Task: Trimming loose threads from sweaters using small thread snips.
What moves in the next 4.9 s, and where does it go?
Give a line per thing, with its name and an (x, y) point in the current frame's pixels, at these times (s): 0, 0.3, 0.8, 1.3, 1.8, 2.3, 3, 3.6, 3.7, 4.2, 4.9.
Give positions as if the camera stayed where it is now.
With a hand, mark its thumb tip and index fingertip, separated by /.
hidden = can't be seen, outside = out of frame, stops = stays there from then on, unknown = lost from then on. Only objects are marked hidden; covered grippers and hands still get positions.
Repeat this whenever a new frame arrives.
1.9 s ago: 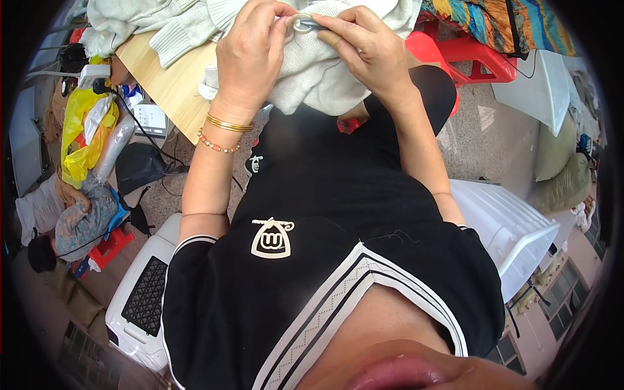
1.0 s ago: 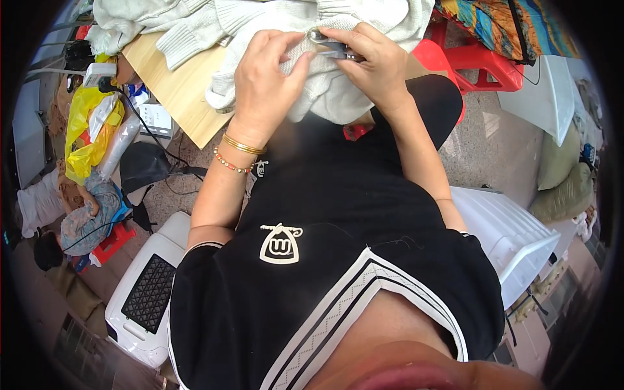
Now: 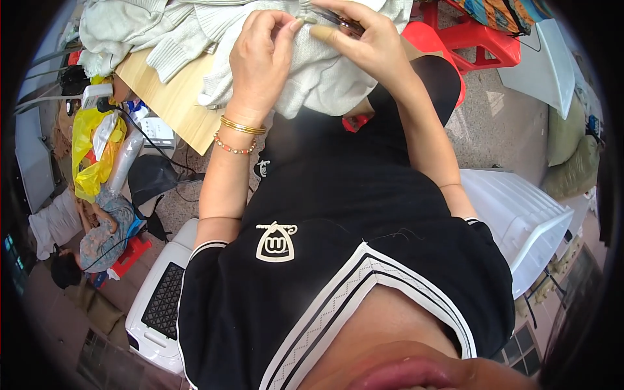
small metal thread snips: (338, 19) (324, 28) (310, 24) (332, 21) (357, 23) (339, 27) (267, 50) (279, 55) (280, 52) (292, 45) (298, 47)
off-white buttoned knit sweater: (312, 63) (310, 65) (307, 64) (287, 68) (300, 68) (298, 68) (287, 80) (282, 83) (282, 83) (284, 80) (288, 72)
left hand: (300, 23)/(292, 23) (294, 20)/(286, 22) (294, 22)/(286, 23) (221, 55)/(214, 49) (241, 65)/(231, 48) (259, 50)/(257, 44) (242, 45)/(245, 38) (255, 70)/(242, 57) (255, 66)/(242, 55) (256, 59)/(251, 53) (258, 52)/(250, 50)
right hand: (317, 29)/(315, 10) (324, 42)/(324, 20) (313, 37)/(317, 19) (326, 35)/(329, 3) (357, 27)/(351, 8) (335, 36)/(334, 4) (277, 55)/(262, 38) (280, 64)/(260, 39) (279, 61)/(260, 37) (298, 52)/(269, 33) (299, 50)/(277, 34)

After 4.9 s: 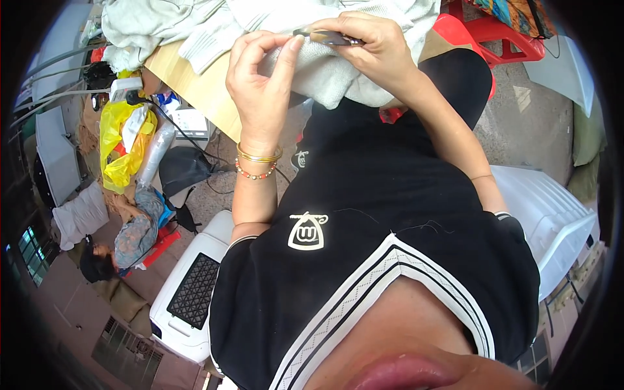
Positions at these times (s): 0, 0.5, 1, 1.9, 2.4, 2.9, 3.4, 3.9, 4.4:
small metal thread snips: (334, 38) (338, 30) (315, 35) stops
left hand: (296, 43)/(287, 41) (297, 33)/(294, 32) (291, 32)/(288, 32) (294, 29)/(292, 27) (296, 24)/(295, 27) (295, 28)/(293, 31) (293, 25)/(292, 24) (292, 24)/(292, 23) (293, 24)/(293, 28)

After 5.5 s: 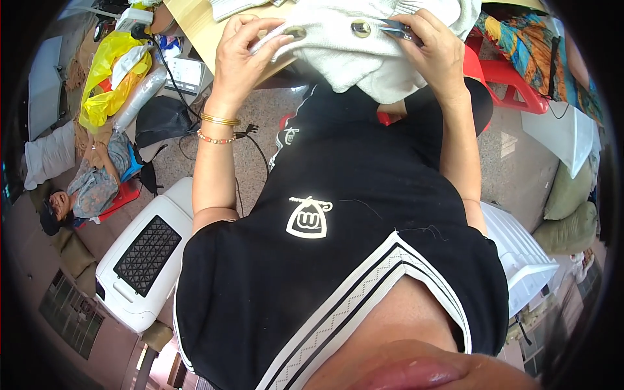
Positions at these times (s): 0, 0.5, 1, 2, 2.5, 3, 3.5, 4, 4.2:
small metal thread snips: (399, 30) (477, 30) (438, 25) (376, 26) (383, 22) (368, 27) (373, 26) (381, 18) (390, 15)
off-white buttoned knit sweater: (353, 47) (371, 42) (379, 42) (370, 52) (369, 50) (364, 51) (363, 51) (367, 47) (375, 47)
left hand: (286, 40)/(281, 26) (289, 33)/(299, 18) (346, 24)/(341, 12) (356, 23)/(352, 16) (343, 18)/(340, 11) (349, 27)/(348, 23) (347, 31)/(344, 15) (354, 18)/(348, 13) (360, 11)/(356, 7)
right hand: (397, 32)/(395, 17) (468, 18)/(473, 12) outside (376, 28)/(369, 9) (380, 32)/(384, 2) (372, 33)/(374, 11) (374, 26)/(373, 4) (384, 22)/(374, 4) (382, 22)/(373, 7)

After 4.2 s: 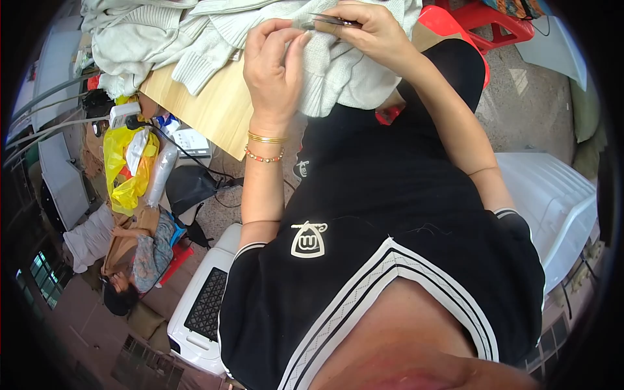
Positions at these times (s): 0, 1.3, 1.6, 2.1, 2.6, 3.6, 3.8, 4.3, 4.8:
small metal thread snips: (336, 20) (330, 30) (351, 29) (304, 79) (295, 81) (334, 82) (341, 75) (358, 67) (371, 44)
off-white buttoned knit sweater: (337, 60) (322, 65) (323, 73) (322, 89) (317, 91) (324, 95) (328, 92) (334, 44) (335, 47)
left hand: (305, 35)/(300, 33) (255, 45)/(259, 44) (233, 85)/(227, 81) (273, 91)/(272, 79) (282, 92)/(277, 88) (281, 93)/(277, 80) (285, 95)/(278, 77) (298, 94)/(290, 73) (335, 77)/(327, 44)
right hand: (333, 31)/(317, 22) (335, 38)/(332, 21) (351, 42)/(345, 18) (318, 82)/(297, 64) (303, 80)/(285, 67) (322, 91)/(311, 80) (326, 88)/(313, 73) (343, 77)/(325, 74) (357, 59)/(338, 47)

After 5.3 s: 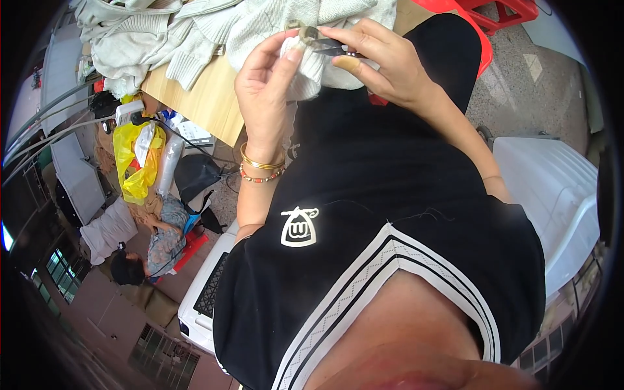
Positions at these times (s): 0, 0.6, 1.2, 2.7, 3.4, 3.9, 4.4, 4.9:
small metal thread snips: (334, 49) (347, 40) (334, 44) (369, 7) (375, 9) (485, 50) (480, 63) (483, 55)
off-white buttoned knit sweater: (302, 34) (298, 40) (300, 39) (313, 6) (328, 35) (402, 48) hidden hidden
left hand: (294, 52)/(289, 31) (306, 61)/(305, 40) (304, 53)/(299, 33) (262, 118)/(285, 93) (333, 52)/(316, 3) outside unknown
right hand: (335, 62)/(320, 32) (330, 47)/(321, 33) (340, 56)/(329, 31) (348, 25)/outside (354, 45)/(334, 24) (478, 49)/(467, 41) (467, 59)/(463, 47) (468, 51)/(464, 42)

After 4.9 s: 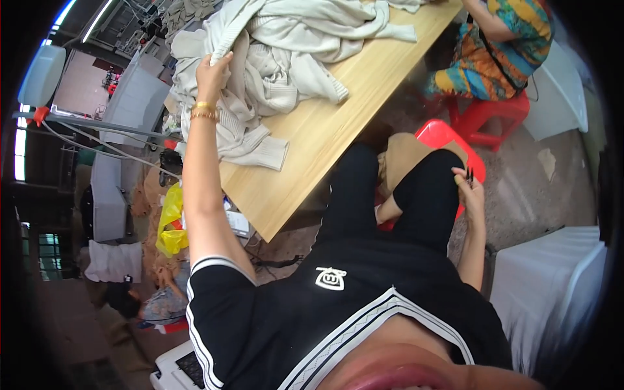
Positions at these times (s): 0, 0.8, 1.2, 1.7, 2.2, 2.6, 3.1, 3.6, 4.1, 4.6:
small metal thread snips: (470, 177) (420, 160) (350, 188) (368, 154) (424, 187) (411, 154) (366, 158) stops
off-white buttoned knit sweater: (288, 27) (292, 97) (293, 95) (293, 95) (303, 126) (326, 148) (313, 178) (314, 184) stops
left hand: (232, 55)/(229, 58) (325, 201)/(327, 185) (316, 196)/(321, 174) (328, 207)/(326, 196) (227, 193)/(230, 191) (333, 141)/(343, 136) (327, 156)/(341, 148) (338, 172)/(341, 156) (339, 171)/(336, 165) (332, 170)/(333, 166)
right hand: (457, 177)/(455, 170) (406, 163)/(398, 160) (347, 195)/(328, 166) (335, 172)/(340, 158) (398, 210)/(398, 196) (396, 154)/(387, 151) (349, 171)/(345, 152) (350, 165)/(346, 156) (349, 164)/(346, 158) (351, 165)/(348, 162)

